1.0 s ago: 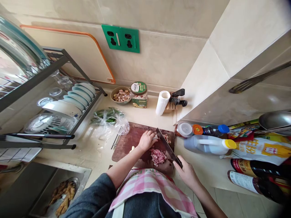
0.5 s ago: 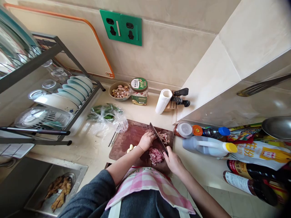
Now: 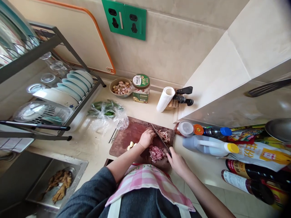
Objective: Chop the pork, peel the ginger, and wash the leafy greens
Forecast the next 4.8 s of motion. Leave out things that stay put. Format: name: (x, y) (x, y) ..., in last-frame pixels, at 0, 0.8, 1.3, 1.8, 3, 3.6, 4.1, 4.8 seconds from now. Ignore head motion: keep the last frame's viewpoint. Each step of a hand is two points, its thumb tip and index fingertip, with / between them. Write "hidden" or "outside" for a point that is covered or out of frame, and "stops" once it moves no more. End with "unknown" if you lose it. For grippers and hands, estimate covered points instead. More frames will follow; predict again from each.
cleaver with black handle: (162, 140) (165, 143) (166, 144) (166, 144) (166, 145) (165, 143) stops
right hand: (169, 154)/(168, 154) (173, 156)/(172, 156) (174, 158)/(174, 157) (174, 158)/(174, 158) (174, 159)/(174, 159) (174, 157)/(174, 157) (173, 155)/(173, 155) (172, 153)/(171, 152)

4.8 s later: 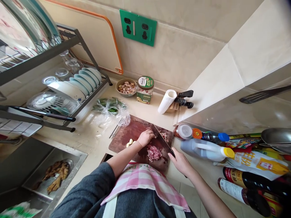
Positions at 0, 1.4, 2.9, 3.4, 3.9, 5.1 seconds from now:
right hand: (169, 153)/(169, 152) (169, 158)/(169, 159) (168, 157)/(168, 158) (170, 159)/(171, 160) (171, 159)/(171, 159) (165, 154)/(166, 155)

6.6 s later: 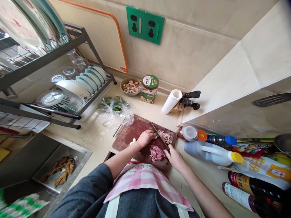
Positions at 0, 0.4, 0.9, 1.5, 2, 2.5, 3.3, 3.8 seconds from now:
cleaver with black handle: (161, 137) (165, 143) (167, 145) (165, 145) (167, 148) (161, 141) (173, 155) (170, 151)
left hand: (156, 136)/(156, 137) (155, 135)/(156, 138) (154, 136)/(156, 138) (153, 136)/(155, 137) (153, 136)/(154, 137) (153, 135)/(154, 137) (156, 135)/(159, 135) (164, 137)/(166, 139)
right hand: (166, 150)/(166, 149) (171, 155)/(171, 155) (173, 156)/(173, 157) (172, 156)/(172, 156) (174, 159)/(174, 158) (168, 154)/(168, 153) (184, 168)/(183, 164) (183, 163)/(183, 160)

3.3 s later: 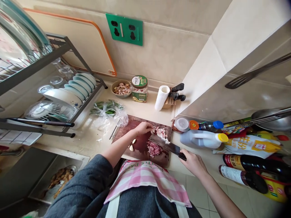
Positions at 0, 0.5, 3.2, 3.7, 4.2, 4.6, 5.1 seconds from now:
cleaver with black handle: (169, 147) (164, 143) hidden hidden (138, 135) stops
light blue plate: hidden hidden (10, 9) outside (38, 8) (176, 160) (193, 173)
left hand: (152, 131)/(154, 131) (159, 132)/(162, 134) unknown
right hand: (181, 157)/(180, 154) (179, 153)/(178, 150) (8, 17)/(21, 16) outside outside (196, 183)/(196, 180) (197, 188)/(198, 186)

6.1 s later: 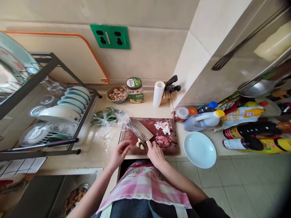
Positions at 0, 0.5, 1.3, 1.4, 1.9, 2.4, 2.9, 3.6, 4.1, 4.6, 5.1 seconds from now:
cleaver with black handle: (143, 133) (189, 159) (167, 155) (167, 155) (214, 174) (220, 175) (224, 177) (194, 156) (176, 140) (166, 136) (187, 151)
pile of chopped lean pork: (163, 141) (163, 141) (161, 141) (161, 140) (205, 153) (212, 157) (210, 157) (207, 156) stops
pile of chopped fatty pork: (163, 127) (163, 127) (163, 127) (163, 127) (163, 127) (163, 127) (163, 127) (163, 127) (165, 127) (161, 126) (184, 136)
left hand: (131, 146)/(131, 143) (155, 144)/(159, 132) (160, 147)/(161, 135) (162, 146)/(162, 134) (205, 160)/(205, 147) (214, 159)/(215, 155) (213, 163)/(214, 160) (175, 138)/(177, 138) (160, 135)/(160, 121) (161, 135)/(161, 121) (182, 145)/(184, 130)
right hand: (151, 150)/(148, 144) (191, 179)/(189, 180) (173, 172)/(171, 166) (176, 173)/(173, 166) (224, 197)/(219, 189) (236, 199)/(227, 189) (238, 201)/(230, 192) (208, 180)/(202, 171) (183, 154)/(179, 151) (171, 150)/(169, 146) (195, 170)/(190, 165)

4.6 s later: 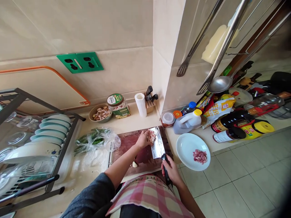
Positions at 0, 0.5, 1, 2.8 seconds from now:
cleaver with black handle: (158, 145) (182, 158) (206, 162) (217, 169)
pile of chopped fatty pork: (151, 136) (175, 142) (200, 145) (196, 144)
left hand: (152, 146)/(151, 131) (174, 151)/(173, 135) (195, 150)/(203, 148) (147, 134)/(149, 133)
right hand: (163, 160)/(162, 156) (190, 177)/(185, 172) (213, 176)/(206, 173) (226, 193)/(223, 194)

